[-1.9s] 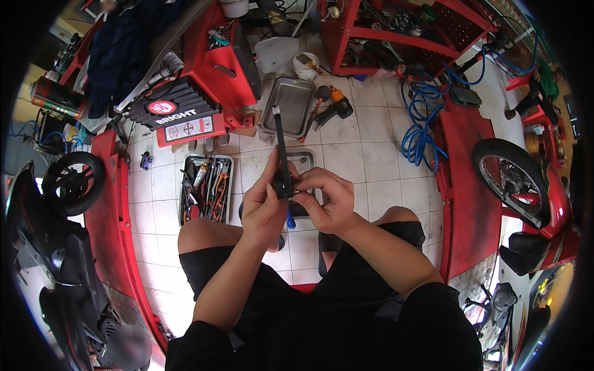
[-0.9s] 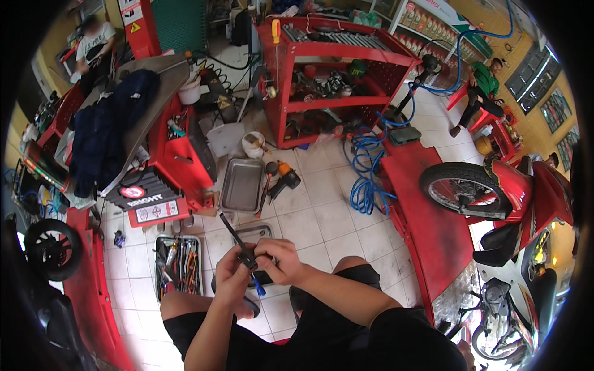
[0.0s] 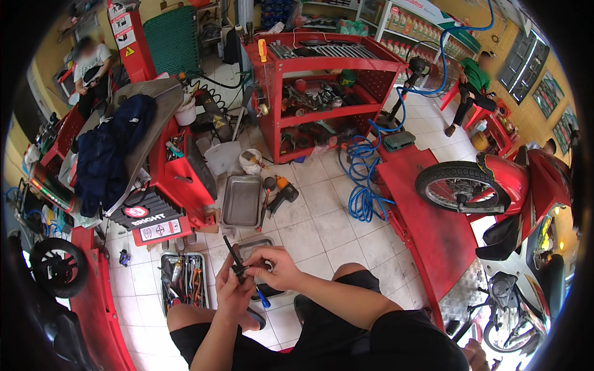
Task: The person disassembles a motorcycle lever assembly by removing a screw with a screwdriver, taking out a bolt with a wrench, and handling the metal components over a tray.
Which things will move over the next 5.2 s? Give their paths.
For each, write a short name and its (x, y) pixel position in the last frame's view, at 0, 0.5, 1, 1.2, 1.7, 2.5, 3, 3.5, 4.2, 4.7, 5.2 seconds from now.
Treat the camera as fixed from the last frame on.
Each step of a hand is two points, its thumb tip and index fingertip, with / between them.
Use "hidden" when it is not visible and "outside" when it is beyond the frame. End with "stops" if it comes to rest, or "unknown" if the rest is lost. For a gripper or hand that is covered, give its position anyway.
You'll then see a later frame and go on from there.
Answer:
black motorcycle lever assembly: (236, 262) (233, 258) (237, 251) (233, 255) (242, 256) (246, 258) (236, 261) (239, 268) (238, 279) (238, 281) (242, 273)
left hand: (231, 274)/(237, 248) (232, 274)/(238, 248) (239, 270)/(245, 244) (234, 271)/(241, 246) (246, 275)/(250, 249) (253, 277)/(250, 249) (251, 279)/(242, 249) (258, 289)/(249, 265) (258, 293)/(247, 275) (260, 296)/(251, 279) (257, 290)/(248, 268)
right hand: (249, 270)/(247, 264) (248, 270)/(246, 265) (255, 263)/(253, 260) (250, 268)/(247, 264) (254, 268)/(259, 266) (256, 261)/(255, 256) (252, 265)/(256, 266) (257, 272)/(260, 269) (257, 276)/(259, 272) (258, 280)/(264, 278) (258, 275)/(259, 273)

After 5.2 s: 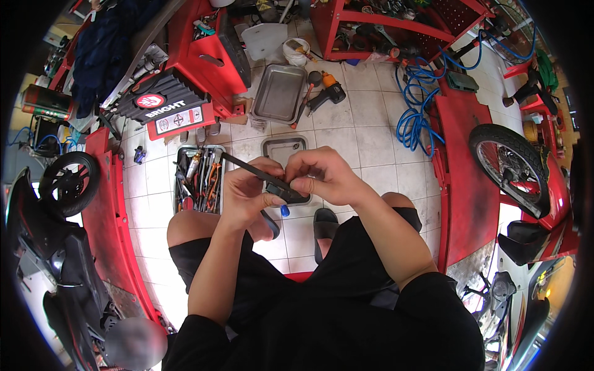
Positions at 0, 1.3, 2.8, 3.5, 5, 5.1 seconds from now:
black motorcycle lever assembly: (270, 179) (271, 180) (266, 194) (264, 193) (267, 190) (269, 187)
left hand: (286, 205)/(280, 173) (290, 208)/(288, 182) (288, 212)/(287, 188) (284, 210)/(283, 187) stops
right hand: (293, 186)/(294, 182) (287, 177)/(294, 184) (294, 191)/(300, 185) (301, 194)/(300, 188) (299, 192)/(301, 186) (298, 185)/(299, 183)

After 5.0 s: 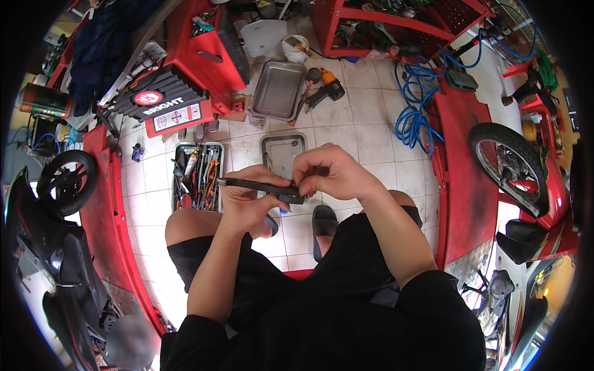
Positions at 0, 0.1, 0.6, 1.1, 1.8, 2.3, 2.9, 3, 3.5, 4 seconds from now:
black motorcycle lever assembly: (266, 187) (268, 184) (193, 159) (209, 172) (214, 181) (247, 148) (242, 164) (245, 164) (251, 160) (265, 159)
left hand: (284, 200)/(286, 182) (283, 198)/(284, 181) (187, 168)/(197, 150) (208, 182)/(217, 177) (233, 187)/(234, 176) (254, 178)/(249, 156) (243, 189)/(253, 167) (245, 188)/(254, 163) (248, 181)/(253, 168) (256, 183)/(257, 173)
right hand: (299, 190)/(301, 183) (298, 183)/(299, 181) (302, 180)/(306, 181) (294, 179)/(296, 178) (286, 153)/(288, 154) (270, 133)/(267, 134) (272, 177)/(269, 164) (270, 178)/(267, 166) (274, 172)/(273, 162) (277, 173)/(285, 176)

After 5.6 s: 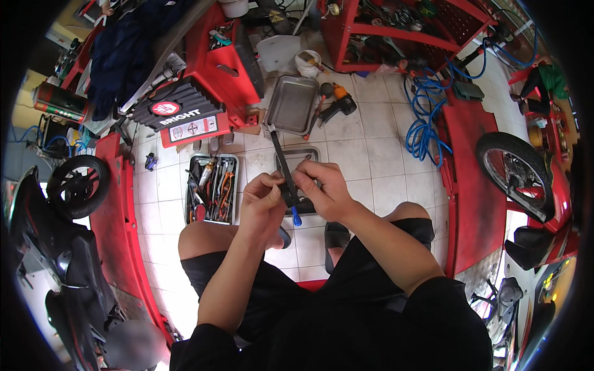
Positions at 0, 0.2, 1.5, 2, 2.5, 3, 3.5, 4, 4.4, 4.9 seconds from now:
black motorcycle lever assembly: (284, 169) (281, 168) (290, 157) (290, 164) (291, 169) (281, 167) (296, 160) (297, 156) (284, 167) (280, 168)
left hand: (275, 189)/(276, 181) (272, 187)/(273, 179) (301, 192)/(289, 167) (257, 162)/(289, 166) (261, 163)/(282, 173) (246, 163)/(275, 158) (265, 167)/(291, 167) (286, 176)/(290, 157) (250, 165)/(253, 147) (250, 169)/(250, 159)
right hand: (297, 181)/(296, 176) (300, 179)/(299, 178) (302, 159)/(300, 176) (311, 142)/(308, 153) (303, 153)/(294, 162) (295, 155)/(288, 163) (306, 142)/(300, 150) (286, 183)/(283, 154) (300, 187)/(284, 181) (300, 188)/(290, 183)

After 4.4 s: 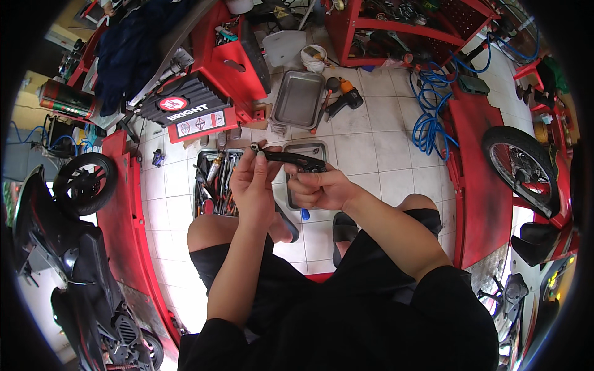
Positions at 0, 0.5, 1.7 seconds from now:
black motorcycle lever assembly: (291, 159) (288, 159) (268, 155)
left hand: (258, 157)/(261, 140) (257, 161)/(258, 152) (252, 156)/(265, 155)
right hand: (308, 178)/(291, 172) (308, 178)/(298, 174) (288, 177)/(282, 174)

